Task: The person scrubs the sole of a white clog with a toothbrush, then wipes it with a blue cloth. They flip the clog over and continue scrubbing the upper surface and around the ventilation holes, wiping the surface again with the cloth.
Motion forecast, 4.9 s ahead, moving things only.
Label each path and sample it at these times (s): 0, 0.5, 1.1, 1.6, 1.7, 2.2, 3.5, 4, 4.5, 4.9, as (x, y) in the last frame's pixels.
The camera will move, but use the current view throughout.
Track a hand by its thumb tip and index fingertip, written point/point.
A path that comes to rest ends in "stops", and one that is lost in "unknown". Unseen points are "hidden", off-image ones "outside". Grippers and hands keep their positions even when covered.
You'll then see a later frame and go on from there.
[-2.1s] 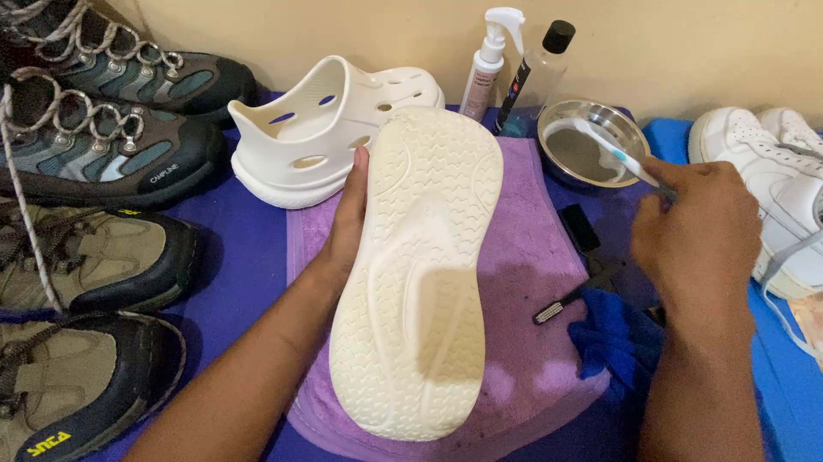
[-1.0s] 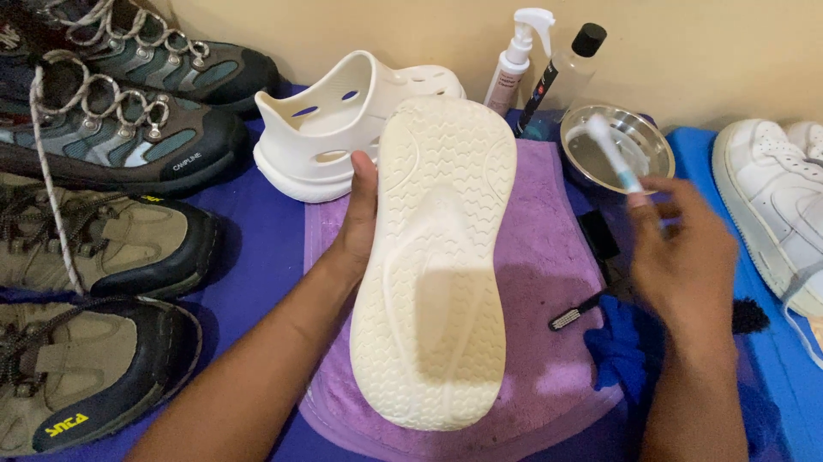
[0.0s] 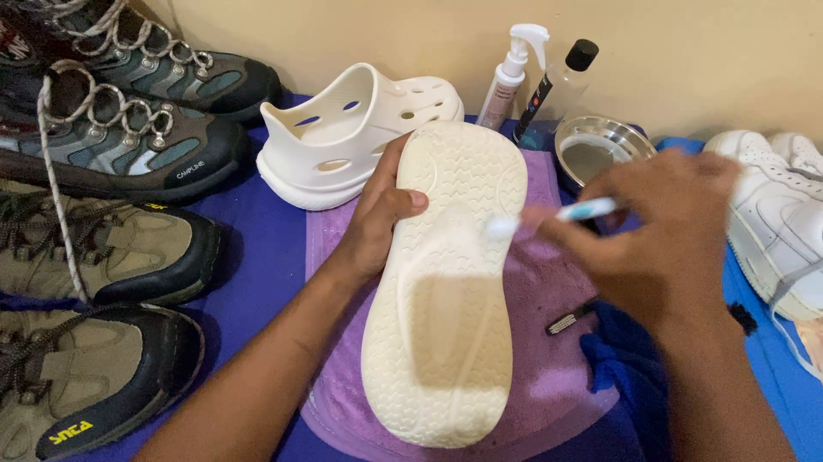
white and blue toothbrush: (589, 209) (581, 233) (577, 212) (586, 247) (590, 252) (587, 292) (555, 300) (557, 254) (511, 254) (507, 236)
left hand: (417, 201)/(436, 140) (415, 201)/(429, 142) (418, 201)/(432, 140) (416, 199)/(431, 141) (416, 200)/(430, 142) (415, 199)/(431, 142) (423, 201)/(438, 141) (424, 204)/(437, 122) (424, 207)/(444, 132) (426, 208)/(444, 134)
right hand: (521, 233)/(569, 224) (521, 257)/(563, 245) (509, 236)/(570, 225) (527, 267)/(564, 256) (524, 289)/(563, 274) (517, 342)/(555, 313) (472, 370)/(539, 297) (457, 325)/(524, 273) (428, 313)/(487, 267) (414, 306)/(473, 258)

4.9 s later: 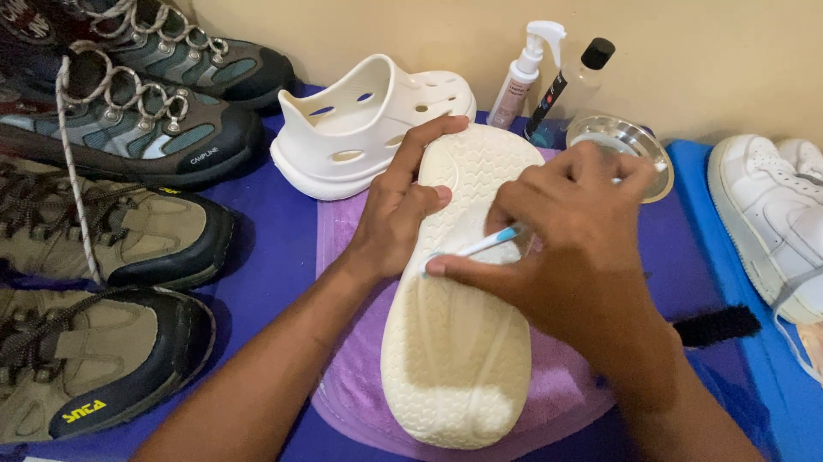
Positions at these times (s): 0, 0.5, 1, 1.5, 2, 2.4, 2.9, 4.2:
white and blue toothbrush: (519, 228) (478, 275) (523, 237) (552, 185) (551, 186) (577, 160) (544, 158) (542, 115)
left hand: (439, 199)/(460, 125) (436, 197)/(459, 127) (436, 196)/(460, 127) (422, 181)/(461, 126) (421, 180)/(455, 124) (422, 181)/(459, 127) (424, 179)/(465, 128) (441, 212)/(463, 125)
right hand: (425, 296)/(485, 249) (397, 344)/(457, 294) (424, 281)/(498, 249) (445, 230)/(510, 202) (449, 216)/(520, 198) (471, 189)/(538, 178) (450, 203)/(509, 171) (435, 143)/(515, 140)

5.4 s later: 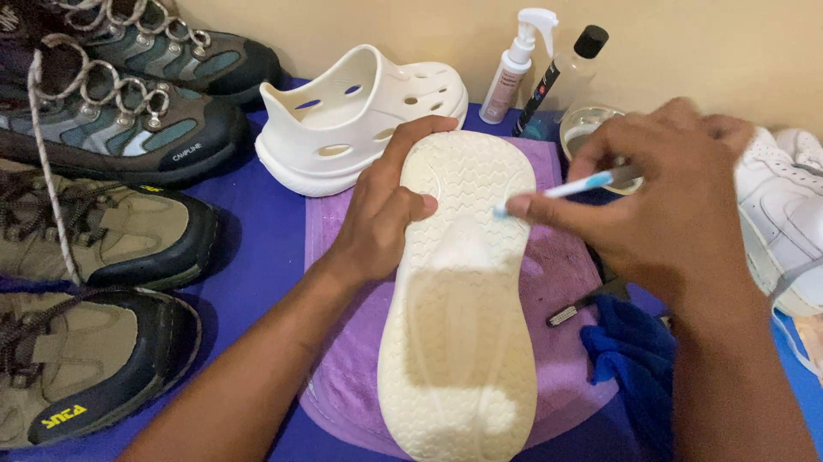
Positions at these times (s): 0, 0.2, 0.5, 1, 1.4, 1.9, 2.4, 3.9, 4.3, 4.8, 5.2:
white foam clog: (460, 293) (461, 292) (461, 289) (461, 290) (461, 288) (459, 292) (461, 293) (464, 280) stops
white and blue toothbrush: (608, 177) (567, 221) (498, 321) (487, 331) (513, 322) (547, 350) (669, 248) (618, 224) (653, 227) (549, 313) (524, 326)
left hand: (424, 210)/(451, 126) (423, 208)/(449, 126) (426, 203)/(451, 124) (427, 201)/(450, 126) (427, 203)/(450, 125) (426, 202)/(451, 125) (422, 201)/(446, 126) (411, 193)/(428, 115) (413, 195)/(433, 119) (425, 191)/(446, 127) (423, 193)/(463, 149)
right hand: (512, 220)/(576, 197) (478, 273)/(536, 238) (408, 383)/(466, 334) (398, 398)/(453, 348) (435, 383)/(488, 329) (465, 414)/(523, 364) (625, 254)/(637, 238) (621, 230)/(621, 195) (638, 240)/(642, 212) (472, 360)/(530, 326) (459, 389)/(505, 327)

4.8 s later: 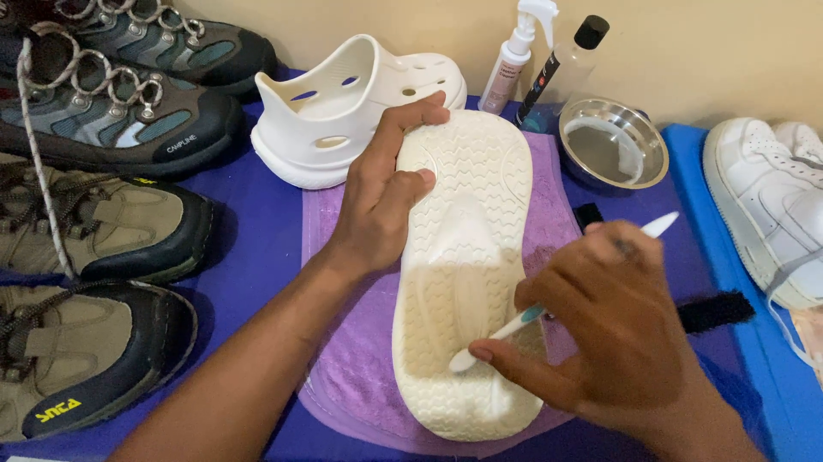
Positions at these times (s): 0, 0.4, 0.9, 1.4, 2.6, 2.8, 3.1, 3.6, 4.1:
white foam clog: (465, 272) (467, 269) (467, 271) (464, 272) (480, 270) (482, 268) (475, 268) (466, 268) (475, 269)
white and blue toothbrush: (548, 304) (522, 317) (468, 305) (454, 310) (545, 247) (549, 256) (587, 270) (589, 305) (615, 261)
left hand: (423, 181)/(444, 115) (421, 183)/(461, 138) (418, 181)/(467, 146) (415, 180)/(465, 146) (438, 186)/(482, 167) (439, 183)/(483, 164) (447, 187)/(462, 115) (439, 180)/(461, 119) (447, 184)/(478, 142)
right hand: (470, 351)/(528, 317) (457, 380)/(503, 318) (409, 375)/(458, 304) (385, 374)/(445, 315) (474, 250)/(523, 240) (521, 263)/(541, 243) (551, 260)/(535, 252) (511, 351)/(556, 328) (540, 278)/(597, 267)

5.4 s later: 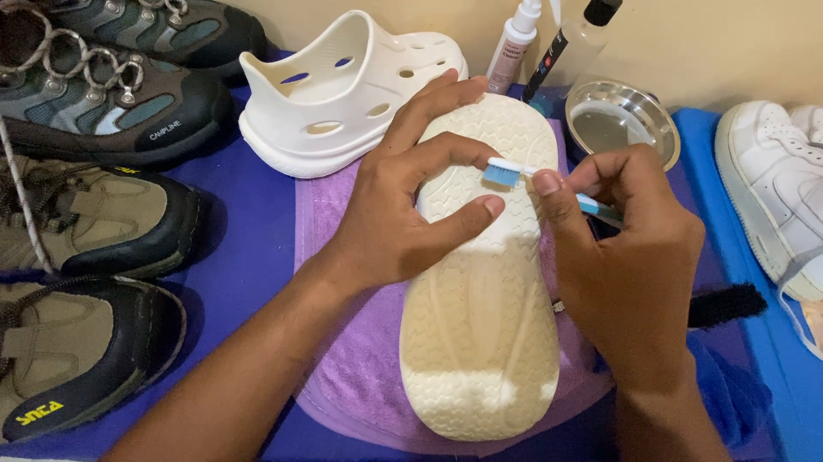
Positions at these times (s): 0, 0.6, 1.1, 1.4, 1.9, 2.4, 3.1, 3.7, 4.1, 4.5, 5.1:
white and blue toothbrush: (594, 208) (619, 197) (629, 191) (648, 169) (622, 122) (573, 146) (651, 135) (625, 119) (637, 130) (597, 230) (578, 119)
left hand: (493, 192)/(496, 169) (465, 149)/(482, 170) (446, 167)/(471, 113) (440, 165)/(467, 108) (440, 167)/(464, 117) (445, 167)/(467, 113) (442, 187)/(459, 78) (439, 191)/(467, 88) (439, 190)/(454, 73) (437, 188)/(448, 74) (450, 217)/(431, 58)
right hand: (548, 173)/(576, 191) (591, 161)/(614, 180) (547, 193)/(606, 198) (562, 165)/(630, 166) (526, 125)/(604, 126) (493, 168)/(511, 138) (583, 112)/(579, 101) (555, 88)/(544, 88) (580, 118)/(581, 139) (547, 228)/(560, 220) (474, 145)/(502, 101)

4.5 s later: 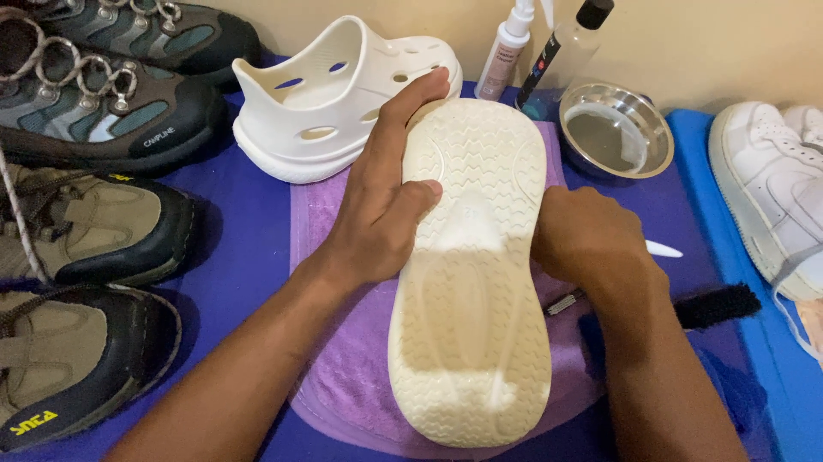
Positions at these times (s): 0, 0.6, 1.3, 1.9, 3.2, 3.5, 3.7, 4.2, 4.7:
white and blue toothbrush: (592, 234) (569, 126) (545, 72) (567, 130) (536, 112) (555, 107) (556, 103) (600, 172) (601, 221)
left hand: (430, 194)/(439, 82) (444, 223)/(423, 67) (449, 218)/(379, 58) (445, 221)/(388, 52) (459, 223)/(441, 101) (455, 225)/(444, 98) (448, 222)/(442, 93) (438, 224)/(453, 104) (439, 229)/(459, 117)
right hand: (542, 232)/(555, 223) (467, 151)/(494, 108) (427, 103)/(504, 54) (469, 154)/(550, 122) (436, 147)/(504, 120) (454, 141)/(521, 119) (455, 141)/(524, 124) (490, 216)/(565, 184) (479, 259)/(548, 239)

